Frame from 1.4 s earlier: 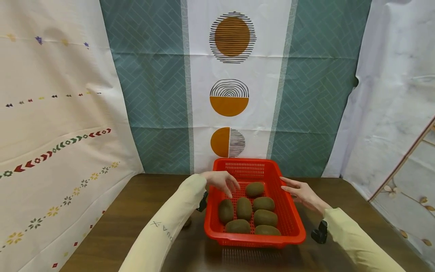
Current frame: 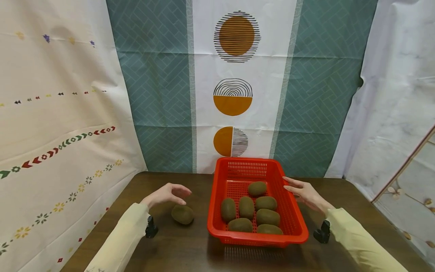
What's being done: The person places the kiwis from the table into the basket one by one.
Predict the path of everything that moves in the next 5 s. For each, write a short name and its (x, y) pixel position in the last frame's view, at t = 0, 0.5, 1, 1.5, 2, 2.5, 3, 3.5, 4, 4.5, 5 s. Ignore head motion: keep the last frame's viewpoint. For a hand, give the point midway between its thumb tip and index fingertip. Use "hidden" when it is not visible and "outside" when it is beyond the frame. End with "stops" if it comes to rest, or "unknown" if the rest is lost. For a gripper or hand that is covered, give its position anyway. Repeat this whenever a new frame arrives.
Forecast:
brown kiwi: (183, 215) (182, 214) (182, 211) (193, 186) (204, 175) (224, 166) (239, 170) (244, 176) (241, 181) (240, 189) (241, 194)
left hand: (186, 198) (179, 211) (179, 209) (187, 185) (199, 174) (219, 165) (235, 168) (240, 175) (237, 179) (236, 185) (238, 191)

